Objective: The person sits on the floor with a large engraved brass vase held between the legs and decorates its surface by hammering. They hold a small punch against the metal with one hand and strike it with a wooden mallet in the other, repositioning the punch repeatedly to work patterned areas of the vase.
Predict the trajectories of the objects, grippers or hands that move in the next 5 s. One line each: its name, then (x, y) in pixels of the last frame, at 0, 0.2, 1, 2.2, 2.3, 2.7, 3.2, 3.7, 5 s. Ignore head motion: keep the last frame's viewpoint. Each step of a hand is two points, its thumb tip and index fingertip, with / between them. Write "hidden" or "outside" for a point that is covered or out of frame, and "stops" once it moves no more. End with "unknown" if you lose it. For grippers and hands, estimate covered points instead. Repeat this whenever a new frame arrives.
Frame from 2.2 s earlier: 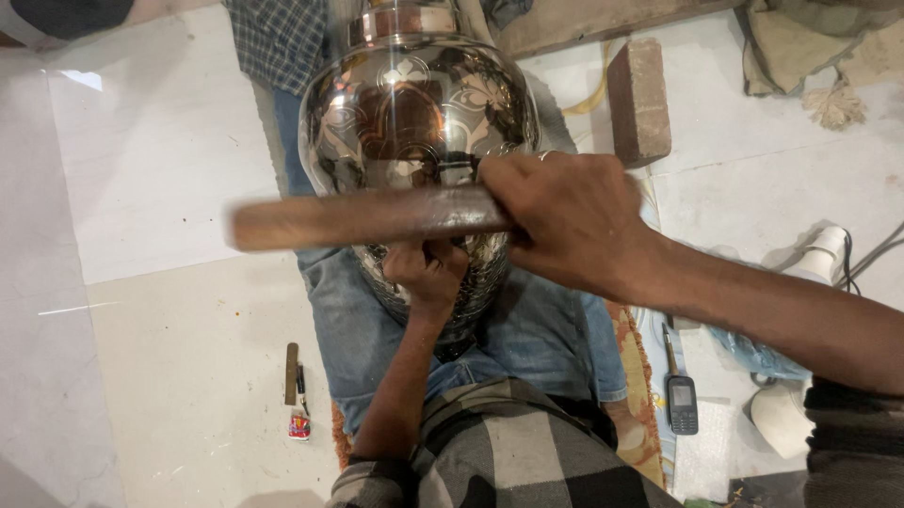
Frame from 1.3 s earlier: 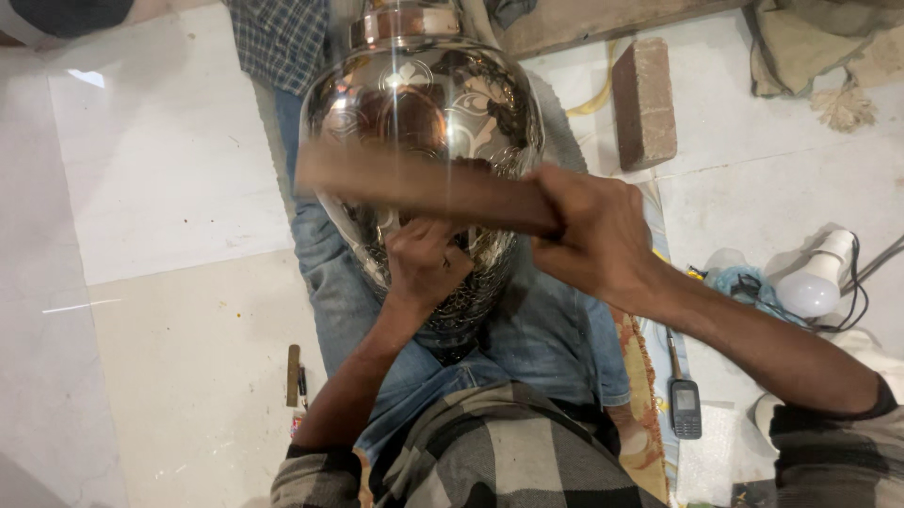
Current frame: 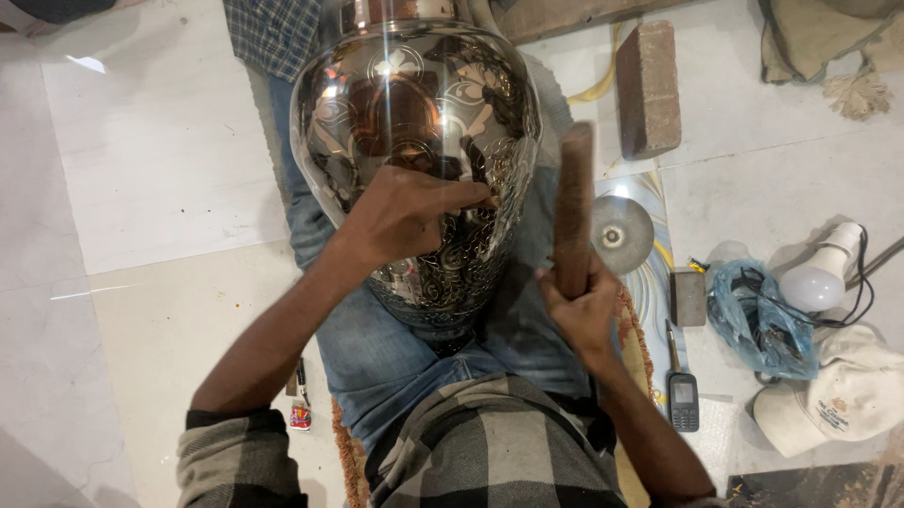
wooden mallet stick: (573, 219) (532, 187) (450, 206) (408, 193) (417, 188) (418, 161) (538, 275) (496, 212) (532, 237)
small metal punch: (483, 199) (460, 183) hidden (428, 231) (431, 228) (441, 215) (442, 212) (437, 226) (485, 227)
left hand: (432, 208)/(482, 191) (429, 208)/(462, 176) (422, 233)/(430, 210) (446, 228)/(433, 199) (432, 229)/(432, 196) (433, 225)/(444, 191) (445, 222)/(445, 204) (417, 231)/(436, 208) (443, 243)/(485, 215)
right hand: (540, 271)/(556, 255) (586, 243)/(591, 210) (541, 214)/(539, 188) (517, 213)/(519, 181) (514, 210)/(516, 173) (523, 219)/(523, 184) (502, 316)/(515, 303) (511, 272)/(534, 240) (530, 296)/(548, 289)

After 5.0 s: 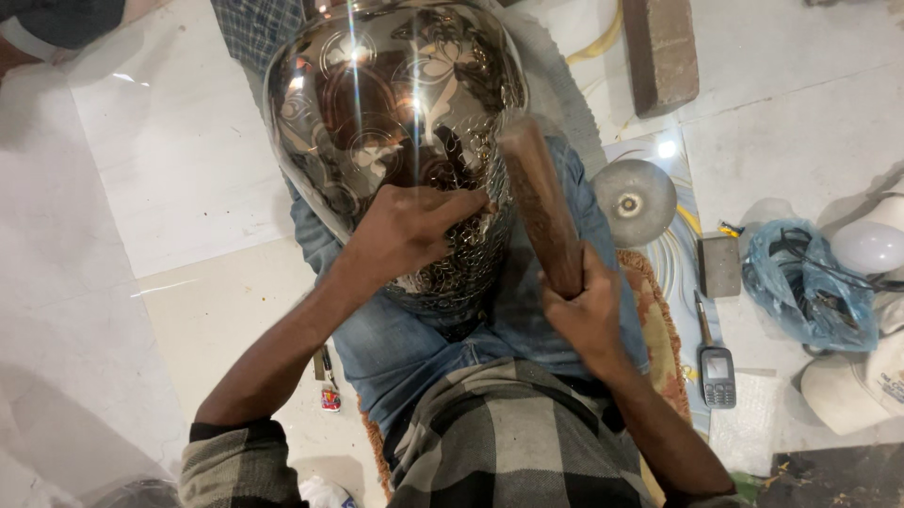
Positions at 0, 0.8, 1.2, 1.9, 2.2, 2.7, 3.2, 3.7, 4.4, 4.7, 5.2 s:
wooden mallet stick: (544, 212) (543, 224) (522, 203) (501, 200) (462, 182) (468, 186) (591, 215) (543, 234) (609, 209) (507, 207) (509, 177)
small metal punch: (484, 207) (488, 210) (478, 207) (437, 209) (433, 215) (464, 211) (497, 207) (493, 208) (495, 203) (471, 198) (437, 192)
left hand: (444, 228)/(481, 195) (437, 218)/(488, 201) (438, 230)/(478, 202) (418, 220)/(430, 189) (421, 226)/(428, 193) (433, 231)/(453, 206) (447, 232)/(498, 200) (442, 222)/(500, 200) (438, 224)/(489, 191) (433, 235)/(457, 207) (415, 197)/(439, 166)
right hand: (545, 274)/(563, 266) (543, 283)/(556, 270) (556, 269)/(570, 245) (545, 272)/(549, 234) (553, 243)/(555, 205) (559, 243)/(566, 207) (552, 258)/(569, 244) (523, 293)/(540, 278) (549, 269)/(570, 244) (561, 269)/(569, 234) (559, 261)/(570, 230)

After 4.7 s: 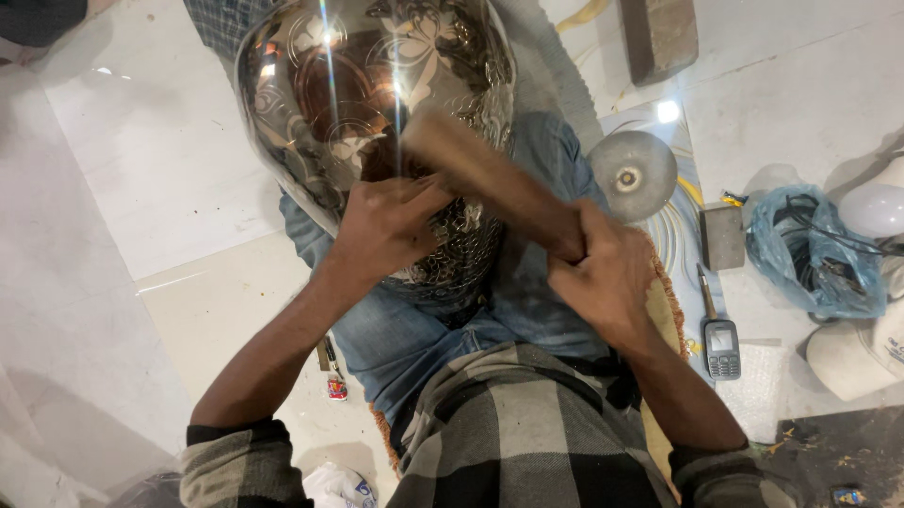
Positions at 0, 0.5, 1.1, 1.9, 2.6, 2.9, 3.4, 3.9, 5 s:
wooden mallet stick: (501, 188) (502, 156) (434, 166) (536, 176) (618, 200) (512, 164) (471, 116) (454, 138) (522, 94)
small metal punch: (463, 182) (427, 178) (451, 176) (480, 174) (492, 181) (452, 170) (447, 173) (415, 187) (460, 160)
left hand: (426, 222)/(449, 192) (405, 184)/(427, 151) (415, 209)/(417, 172) (427, 188)/(475, 163) (430, 204)/(484, 171) (420, 196)/(457, 161) (415, 209)/(436, 167) (404, 185)/(405, 165) (427, 190)/(447, 150)
right hand: (560, 249)/(566, 213) (557, 241)/(567, 209) (543, 221)/(549, 185) (546, 251)/(565, 232) (555, 248)/(568, 241) (569, 229)/(575, 198) (541, 194)/(553, 154) (543, 203)/(541, 167) (555, 187)/(567, 155)

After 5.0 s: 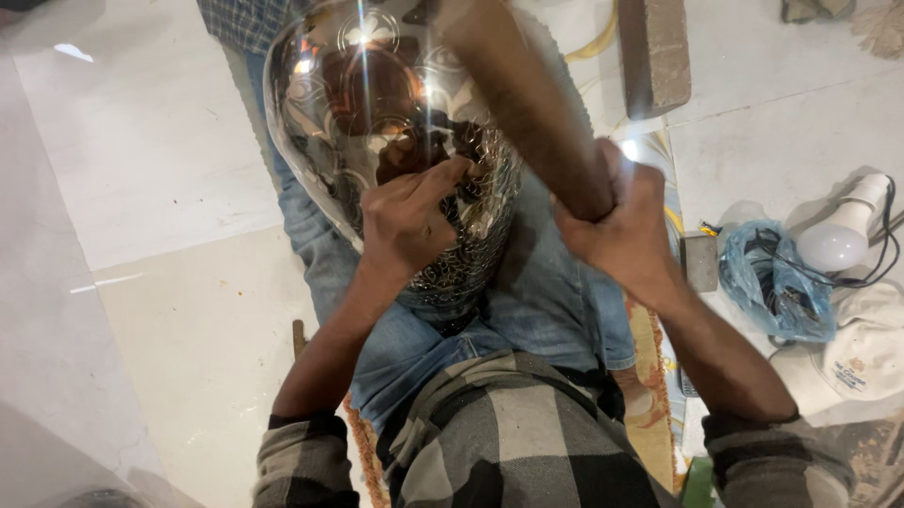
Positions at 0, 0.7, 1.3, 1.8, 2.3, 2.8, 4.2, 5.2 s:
wooden mallet stick: (537, 113) (467, 154) (588, 254) (590, 231) (579, 194) (509, 150) (472, 141) (466, 77)
small metal punch: (468, 171) (373, 226) (318, 259) (379, 196) (454, 160) hidden (451, 182) (447, 172)
left hand: (432, 197)/(458, 160) (437, 215)/(454, 180) (335, 259)/(313, 244) (384, 203)/(365, 176) (434, 158)/(443, 141) (450, 187)/(482, 156) (430, 194)/(446, 156) (421, 184)/(434, 153)
right hand: (561, 203)/(575, 174) (567, 207)/(563, 157) (543, 313)/(554, 293) (548, 291)/(562, 259) (532, 276)/(547, 255) (586, 219)/(583, 178) (558, 183)/(564, 146) (496, 183)/(492, 141)

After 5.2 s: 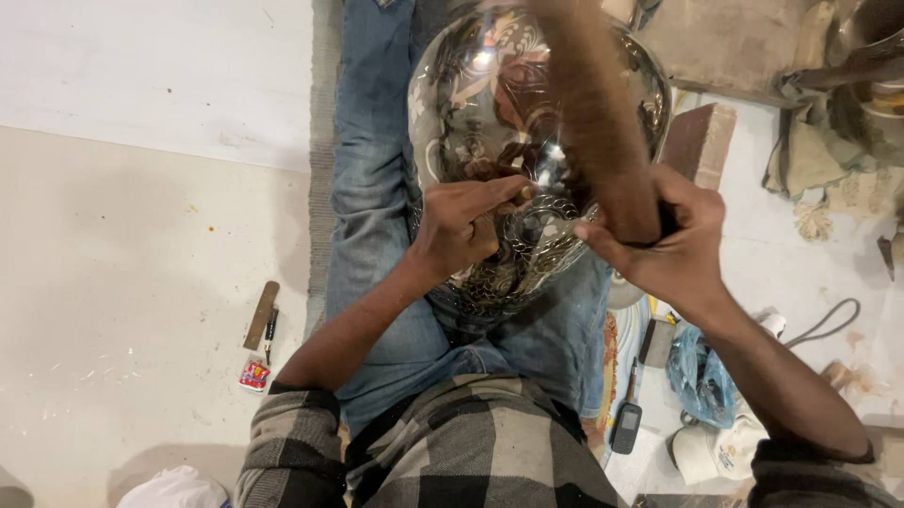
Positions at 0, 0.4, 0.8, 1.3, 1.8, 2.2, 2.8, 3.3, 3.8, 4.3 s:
wooden mallet stick: (600, 127) (549, 195) (575, 197) (641, 242) (594, 280) (589, 259) (537, 187) (555, 153) (601, 158) (535, 196)
small metal punch: (521, 195) (534, 201) (545, 208) (559, 215) (552, 242) (542, 229) (523, 206) (508, 187) (518, 203) hidden
left hand: (486, 195)/(522, 174) (486, 210)/(528, 196) (495, 214)/(546, 196) (496, 216)/(557, 206) (504, 210)/(559, 237) (497, 207)/(548, 218) (466, 206)/(489, 200) (494, 197)/(509, 192) (476, 208)/(515, 188) (482, 218)/(524, 207)
right hand: (580, 226)/(597, 190) (632, 264)/(642, 223) (625, 277)/(646, 246) (611, 298)/(640, 291) (577, 313)/(594, 305) (595, 308)/(621, 297) (630, 250)/(645, 212) (594, 248)/(598, 216) (609, 249)/(619, 208) (618, 270)/(628, 228)

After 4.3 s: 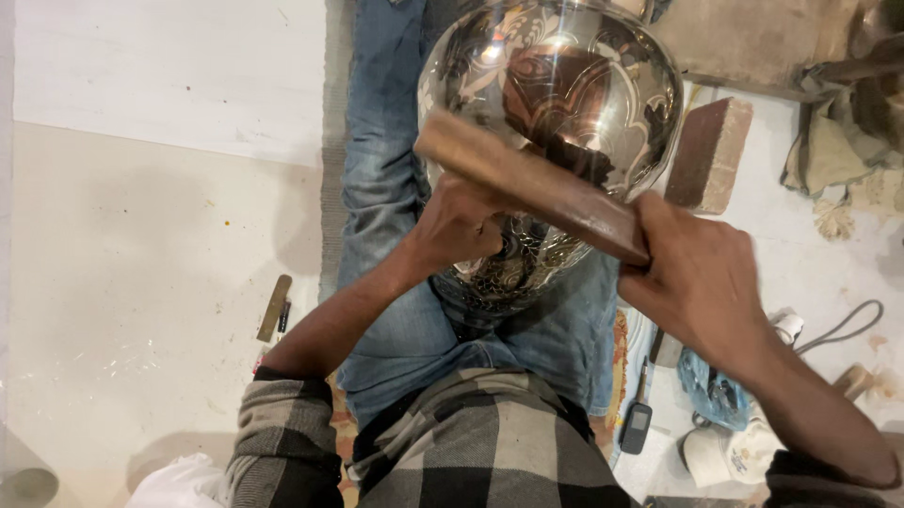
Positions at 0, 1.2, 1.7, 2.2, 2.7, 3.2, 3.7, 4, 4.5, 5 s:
wooden mallet stick: (544, 192) (578, 271) (569, 215) (533, 194) (523, 137) (520, 194) (565, 218) (603, 267) (681, 221) (529, 198)
small metal punch: hidden hidden hidden (491, 215) (509, 201) (528, 217) (546, 232) (557, 241) (530, 218) (497, 227)
left hand: (491, 214)/(533, 203) (505, 207)/(557, 224) (482, 216)/(518, 206) (472, 204)/(495, 197) (498, 193)/(514, 182) (482, 210)/(508, 208) (493, 233)/(531, 219) (505, 231)/(560, 235) (495, 212)/(532, 204) (478, 219)/(499, 205)
right hand: (627, 267)/(638, 224) (594, 295)/(617, 290) (634, 283)/(649, 252) (637, 245)/(643, 205) (612, 234)/(623, 205) (619, 243)/(632, 204) (630, 291)/(643, 267) (602, 302)/(625, 291) (605, 295)/(623, 276) (638, 256)/(648, 219)

